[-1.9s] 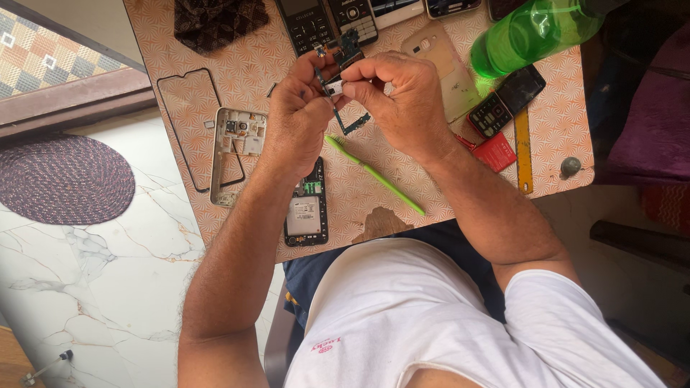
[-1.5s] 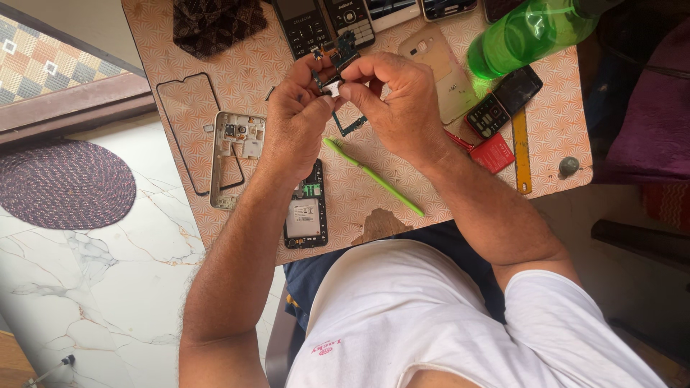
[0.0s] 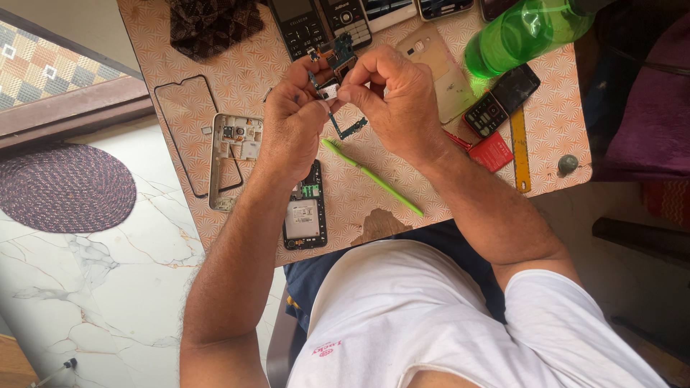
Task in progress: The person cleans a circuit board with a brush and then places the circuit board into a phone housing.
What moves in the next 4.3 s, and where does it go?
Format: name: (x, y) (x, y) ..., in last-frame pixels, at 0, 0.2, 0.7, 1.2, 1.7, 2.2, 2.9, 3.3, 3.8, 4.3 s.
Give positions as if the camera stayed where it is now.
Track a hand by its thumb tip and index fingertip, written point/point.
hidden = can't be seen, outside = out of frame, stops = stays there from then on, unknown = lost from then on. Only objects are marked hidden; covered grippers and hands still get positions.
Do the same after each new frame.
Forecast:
left hand: (327, 107)/(336, 63) (327, 104)/(338, 72) (326, 105)/(339, 85) (326, 107)/(336, 73) (326, 111)/(340, 71) (331, 99)/(337, 64) (323, 92)/(329, 64) (326, 92)/(330, 62) (328, 93)/(330, 63) (334, 96)/(331, 76)
right hand: (342, 89)/(355, 80) (342, 88)/(355, 79) (341, 88)/(355, 78) (341, 89)/(357, 83) (341, 90)/(358, 83) (341, 89)/(358, 83) (335, 93)/(364, 62) (336, 94)/(353, 38) (345, 92)/(361, 28) (343, 96)/(360, 31)

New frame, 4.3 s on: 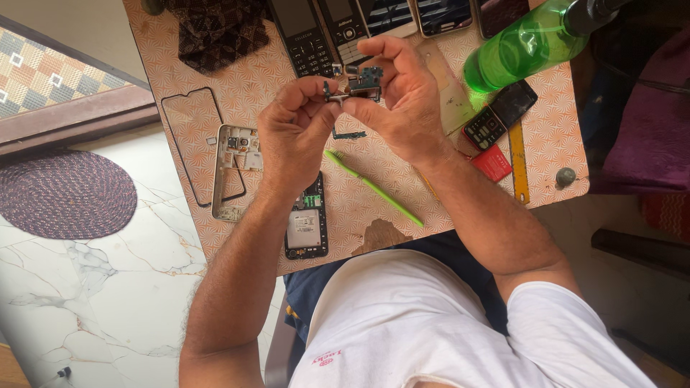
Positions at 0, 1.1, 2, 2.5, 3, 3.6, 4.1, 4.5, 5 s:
green phone circuit board: (345, 95) (378, 92) (365, 116) (360, 116) (355, 111) (351, 106) (346, 104) (369, 91) (365, 162)
left hand: (337, 107)/(335, 88) (340, 123)/(344, 84) (356, 125)/(347, 113) (352, 123)/(344, 116) (343, 124)/(340, 116) (339, 121)/(338, 120) (333, 121)/(332, 118) (190, 99)/(285, 37) (179, 129)/(302, 50)
right hand: (346, 107)/(364, 46) (380, 99)/(404, 47) (363, 122)/(384, 74) (358, 125)/(377, 77) (362, 113)/(377, 70) (356, 116)/(365, 65) (353, 115)/(359, 62) (379, 104)/(381, 46) (365, 173)/(365, 160)

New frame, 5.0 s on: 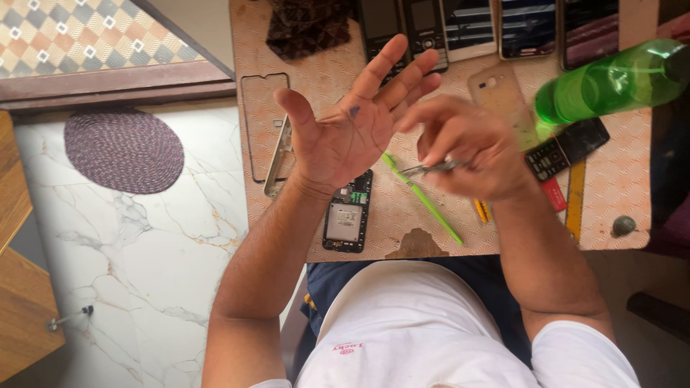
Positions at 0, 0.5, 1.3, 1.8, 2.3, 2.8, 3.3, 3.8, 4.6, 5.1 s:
green phone circuit board: (433, 168) (407, 199) (457, 110) (433, 112) (420, 113) (422, 111) (421, 110) (418, 112) (420, 110) (412, 108)
left hand: (273, 102)/(398, 50) (296, 105)/(402, 59) (282, 93)/(417, 64) (414, 121)/(416, 96) (414, 122)/(402, 124) (414, 125)/(408, 122) (410, 123)/(401, 124) (412, 114)/(405, 115) (412, 115)/(406, 119) (405, 107)/(396, 119)
right hand: (431, 179)/(434, 166) (406, 201)/(413, 191) (466, 114)/(472, 105) (443, 112)/(444, 93) (426, 116)/(429, 101) (430, 116)/(430, 101) (426, 121)/(427, 98) (427, 114)/(438, 99) (425, 115)/(429, 76) (419, 112)/(424, 71)

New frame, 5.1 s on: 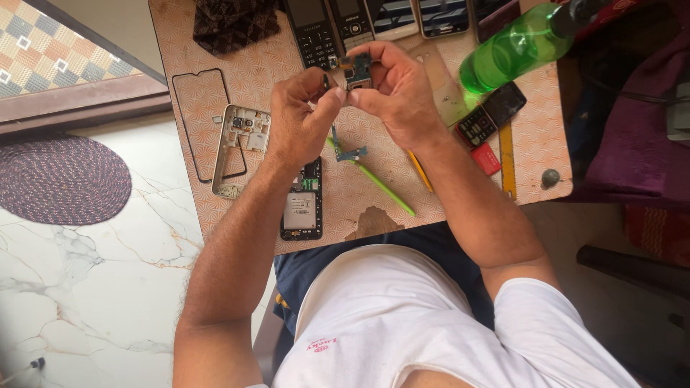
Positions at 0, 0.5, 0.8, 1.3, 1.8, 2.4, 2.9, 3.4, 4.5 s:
green phone circuit board: (345, 93) (346, 93) (349, 99) (356, 137) (351, 148) (357, 136) stops
green toothbrush: (373, 178) (373, 178) (373, 178) (373, 178) (373, 178) (361, 176) (401, 103) (424, 116) (424, 116)
black phone housing: (302, 198) (302, 198) (302, 198) (302, 198) (302, 198) (304, 193) (305, 194) (311, 199) (313, 173)
left hand: (339, 93)/(332, 106) (338, 99)/(332, 112) (336, 91)/(333, 102) (317, 181)/(288, 166) (325, 215)/(283, 201) (323, 205)/(279, 184) (323, 199)/(282, 184) (325, 195)/(292, 188) (278, 160)/(308, 152)
right hand: (352, 96)/(350, 57) (349, 94)/(348, 55) (358, 98)/(352, 78) (359, 125)/(374, 130) (355, 132)/(369, 122) (369, 184)/(371, 171) (402, 115)/(406, 102) (354, 136)/(361, 102) (391, 107)/(385, 117)

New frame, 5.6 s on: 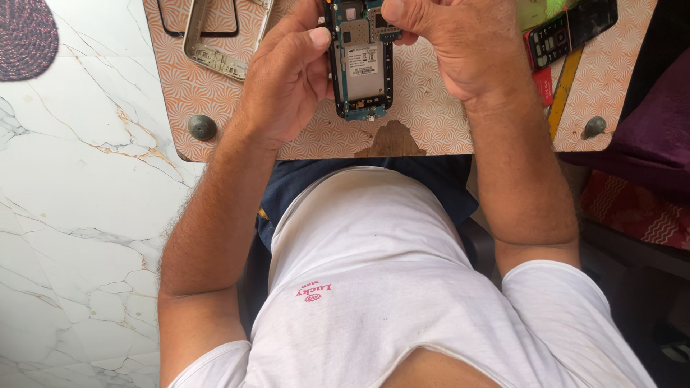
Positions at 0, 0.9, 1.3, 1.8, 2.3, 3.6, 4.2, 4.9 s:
left hand: (318, 33)/(351, 2) (330, 55)/outside (327, 63)/outside (328, 69)/(352, 0) (344, 75)/outside (343, 81)/outside (347, 88)/(358, 3) (343, 78)/(354, 0)
right hand: (389, 4)/(396, 6) (400, 5)/outside (405, 5)/outside (399, 10)/(402, 8) (394, 12)/outside (397, 20)/outside (393, 21)/outside (392, 19)/outside

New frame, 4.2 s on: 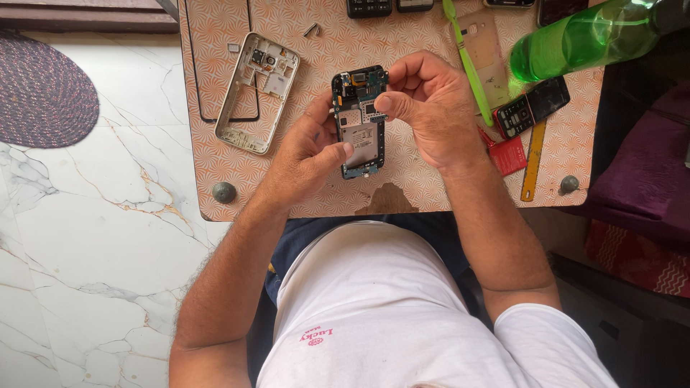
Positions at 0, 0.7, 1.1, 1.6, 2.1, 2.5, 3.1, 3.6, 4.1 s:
green phone circuit board: (354, 116) (352, 114) (352, 116) (355, 112) (355, 112) (355, 112) (355, 112) (378, 118) (377, 119)
black phone housing: (359, 122) (358, 121) (356, 120) (353, 117) (358, 118) (357, 120) (355, 118) (347, 120) (343, 127)
left hand: (345, 152)/(352, 91) (342, 145)/(349, 88) (343, 146)/(347, 86) (341, 145)/(344, 87) (341, 145)/(350, 90) (342, 147)/(348, 87) (342, 150)/(346, 86) (320, 107)/(341, 90) (331, 115)/(342, 98)
right hand: (380, 104)/(391, 76) (379, 102)/(389, 75) (378, 104)/(389, 76) (385, 96)/(394, 73) (384, 95)/(395, 74) (384, 96)/(395, 75) (387, 97)/(398, 74) (412, 97)/(424, 72) (412, 101)/(421, 77)

